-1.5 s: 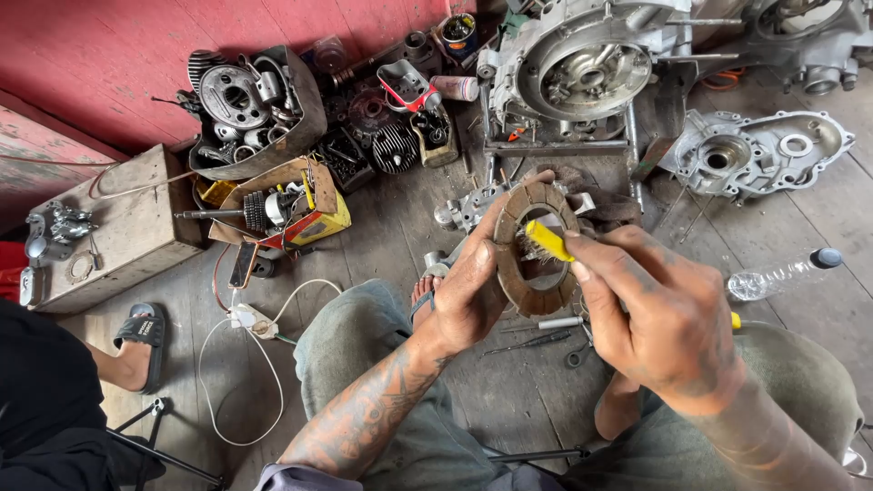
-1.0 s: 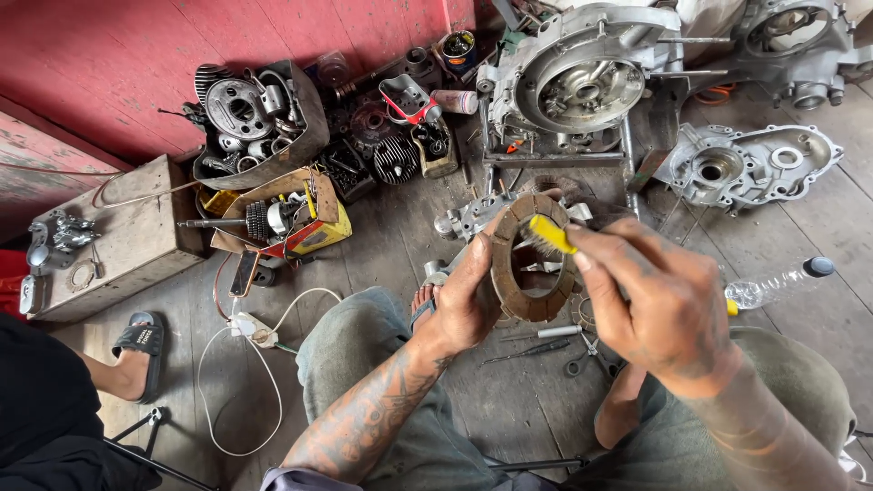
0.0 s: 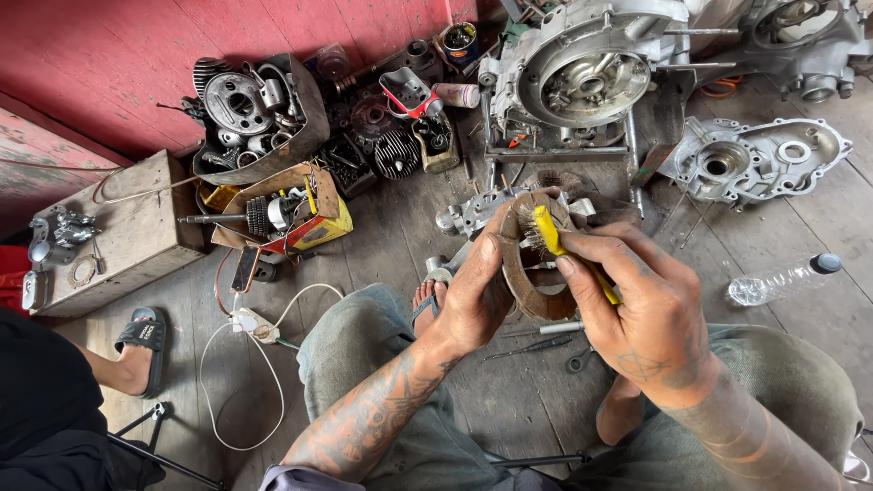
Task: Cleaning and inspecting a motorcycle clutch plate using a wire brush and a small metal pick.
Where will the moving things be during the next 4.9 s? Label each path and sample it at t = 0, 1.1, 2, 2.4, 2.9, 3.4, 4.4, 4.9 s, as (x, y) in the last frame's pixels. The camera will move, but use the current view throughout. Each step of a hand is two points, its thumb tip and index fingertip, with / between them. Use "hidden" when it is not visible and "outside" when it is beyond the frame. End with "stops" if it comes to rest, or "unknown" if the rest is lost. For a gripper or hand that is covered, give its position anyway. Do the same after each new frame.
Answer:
brown ring-shaped clutch plate: (542, 255) (541, 259) (526, 270) (517, 268) (526, 255) (552, 256) (547, 263) (538, 263)
yellow wire brush: (555, 241) (544, 244) (528, 256) (518, 253) (534, 241) (556, 252) (542, 263) (536, 261)
left hand: (494, 237)/(552, 195) (493, 227)/(543, 206) (484, 213)/(552, 231) (466, 212)/(527, 200) (476, 255)/(514, 255) (511, 267)/(551, 192) (494, 234)/(568, 216) (490, 213)/(571, 232)
right hand: (569, 256)/(564, 237) (547, 267)/(553, 255) (539, 271)/(540, 259) (529, 269)/(530, 254) (540, 257)/(541, 245) (563, 273)/(566, 261) (555, 285)/(556, 265) (547, 280)/(551, 265)

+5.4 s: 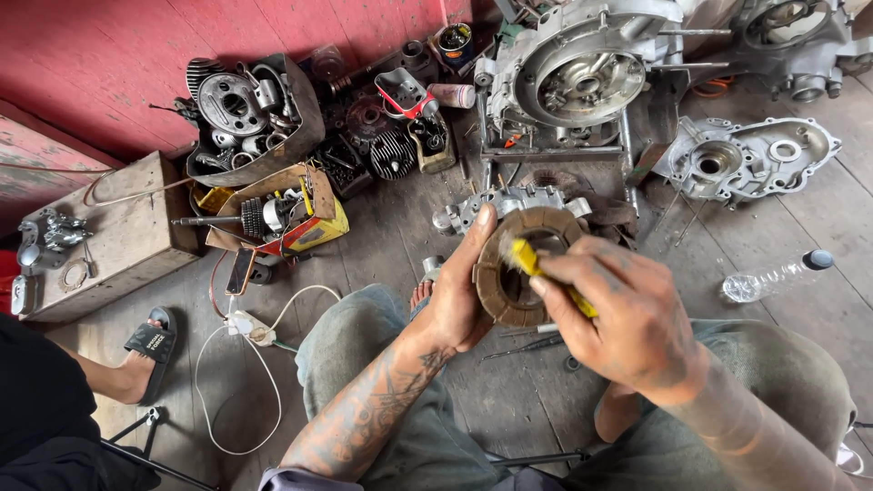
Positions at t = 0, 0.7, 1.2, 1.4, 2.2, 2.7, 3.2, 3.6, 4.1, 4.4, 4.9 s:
brown ring-shaped clutch plate: (529, 266) (518, 262) (538, 264) (536, 261) (487, 244) (499, 244) (512, 250) (502, 248) (512, 250) (516, 254) (498, 246)
yellow wire brush: (536, 267) (530, 247) (541, 254) (549, 241) (663, 240) (635, 209) (548, 259) (539, 274) (541, 284) stops
left hand: (489, 210)/(570, 227) (465, 236)/(540, 202) (494, 239)/(563, 190) (496, 237)/(558, 196) (430, 218)/(521, 177) (466, 282)/(505, 167) (492, 287)/(512, 177) (484, 291)/(497, 176) (510, 314)/(490, 191) (517, 323)/(496, 199) (458, 262)/(488, 174)
right hand: (538, 280)/(544, 270) (537, 263)/(541, 254) (549, 274)/(549, 261) (552, 260)/(558, 249) (665, 255)/(658, 218) (647, 229)/(647, 211) (564, 280)/(565, 260) (562, 291)/(556, 272) (561, 302)/(554, 296) (559, 305)/(552, 301) (562, 303)/(550, 279)

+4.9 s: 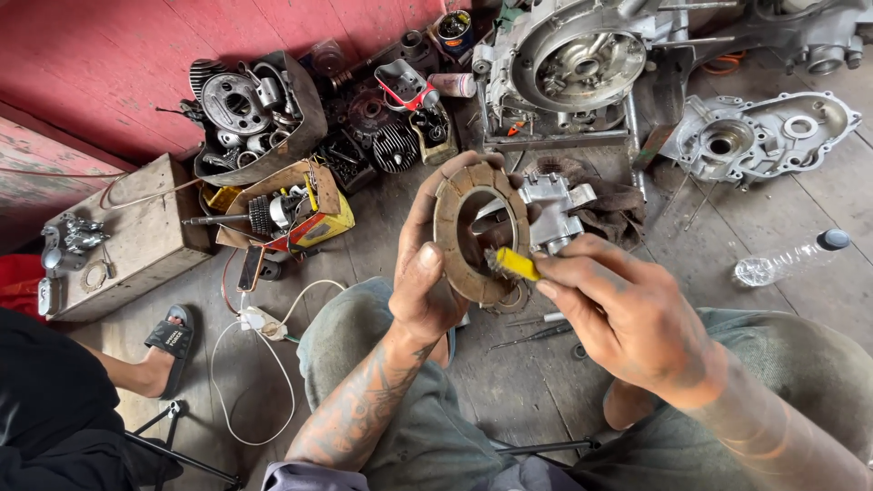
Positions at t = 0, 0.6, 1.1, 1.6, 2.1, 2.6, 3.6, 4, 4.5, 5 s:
brown ring-shaped clutch plate: (482, 233) (484, 234) (487, 237) (482, 241) (488, 245) (502, 261) (555, 217) (539, 231) (499, 244) (537, 245)
yellow wire brush: (525, 269) (537, 249) (542, 242) (538, 249) (566, 224) (593, 245) (673, 240) (609, 337) (624, 253) (584, 238)
left hand: (439, 250)/(473, 161) (432, 236)/(481, 157) (426, 205)/(506, 174) (428, 193)/(513, 174) (433, 186)/(519, 190) (452, 192)/(527, 237) (513, 208)/(506, 215) (463, 211)/(532, 146) (439, 270)/(531, 156) (509, 285)/(550, 166)
right hand: (552, 289)/(539, 265) (554, 270)/(551, 259) (558, 261)/(557, 239) (553, 265)/(552, 244) (581, 238)/(581, 230) (557, 252)/(593, 259) (624, 232)/(633, 237) (585, 289)/(597, 287) (609, 273)/(630, 228) (584, 247)/(587, 216)

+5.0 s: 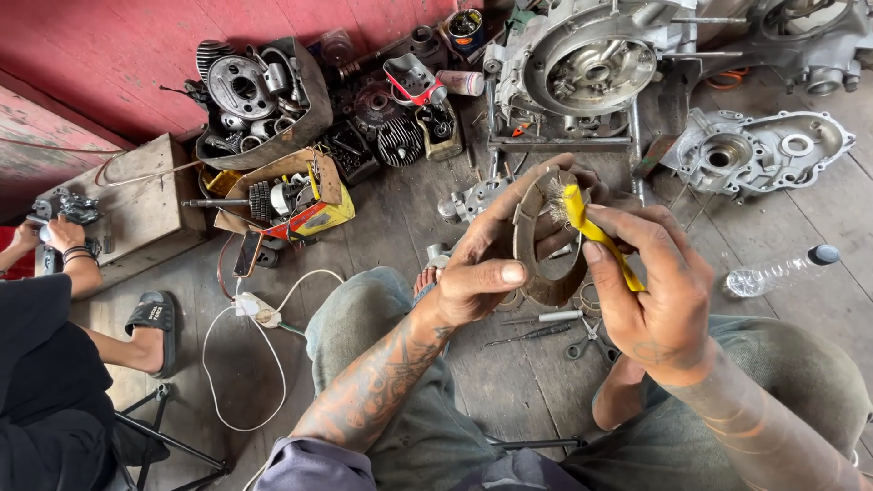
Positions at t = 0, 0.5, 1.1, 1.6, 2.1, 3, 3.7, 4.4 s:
brown ring-shaped clutch plate: (551, 237) (557, 237) (543, 245) (539, 258) (517, 233) (513, 242) (522, 256) (529, 206)
yellow wire brush: (595, 233) (563, 240) (563, 215) (540, 249) (592, 234) (585, 264) (594, 254) (624, 246)
left hand: (524, 273)/(565, 163) (521, 251)/(566, 169) (498, 212)/(557, 221) (503, 204)/(554, 239) (483, 204)/(541, 182) (470, 219)/(546, 177) (493, 216)/(551, 209) (528, 242)/(519, 138)
right hand: (595, 242)/(600, 212) (582, 268)/(577, 250) (580, 242)/(580, 223) (564, 275)/(554, 261) (621, 253)/(612, 243) (583, 275)/(571, 266) (608, 256)/(578, 252) (628, 247)/(604, 245)

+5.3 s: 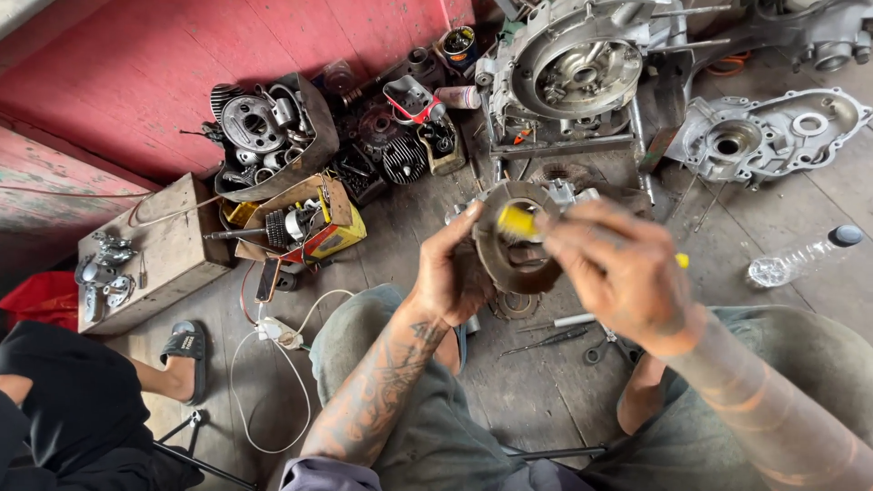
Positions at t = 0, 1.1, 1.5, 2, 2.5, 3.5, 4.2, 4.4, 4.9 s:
brown ring-shaped clutch plate: (520, 237) (478, 219) (480, 237) (473, 243) (450, 276) (554, 214) (520, 249) (520, 260) (505, 249)
yellow wire brush: (527, 224) (557, 230) (559, 237) (571, 221) (646, 169) (648, 195) (627, 188) (580, 235) (635, 206)
left hand: (475, 205)/(525, 214) (435, 228)/(474, 146) (430, 262)/(474, 161) (432, 285)/(464, 170) (374, 313)/(455, 203) (506, 228)/(528, 219) (496, 221)/(511, 231) (501, 228)/(522, 227) (492, 219)/(496, 238)
right hand: (551, 241)/(543, 234) (573, 240)/(563, 237) (576, 244)/(574, 242) (590, 230)/(588, 220) (643, 174)/(645, 164) (612, 196)/(611, 191) (605, 195)/(620, 179) (567, 239)/(567, 231) (604, 222)/(612, 217)

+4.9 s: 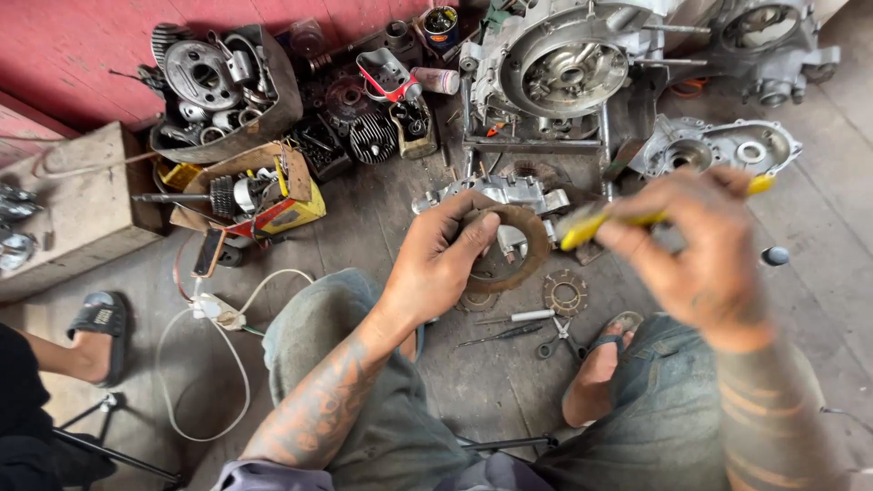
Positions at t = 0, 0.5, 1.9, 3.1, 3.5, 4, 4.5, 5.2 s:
brown ring-shaped clutch plate: (503, 248) (491, 246) (480, 206) (485, 197) stops
yellow wire brush: (636, 217) (585, 229) (570, 237) (529, 253) (521, 269) (531, 252) (567, 267) (608, 245)
left hand: (494, 216)/(494, 236) (473, 220)/(477, 232) (438, 184)/(453, 194) (438, 199)/(448, 182) (435, 201)/(451, 188) (447, 200)/(456, 186) (425, 192)/(440, 183) (423, 189)/(432, 187)
right hand: (603, 229)/(611, 225) (545, 234)/(568, 220) (534, 236)/(556, 234) (513, 261)/(539, 258) (502, 275)/(521, 265) (523, 254)/(544, 250) (551, 272)/(558, 264) (601, 256)/(614, 216)

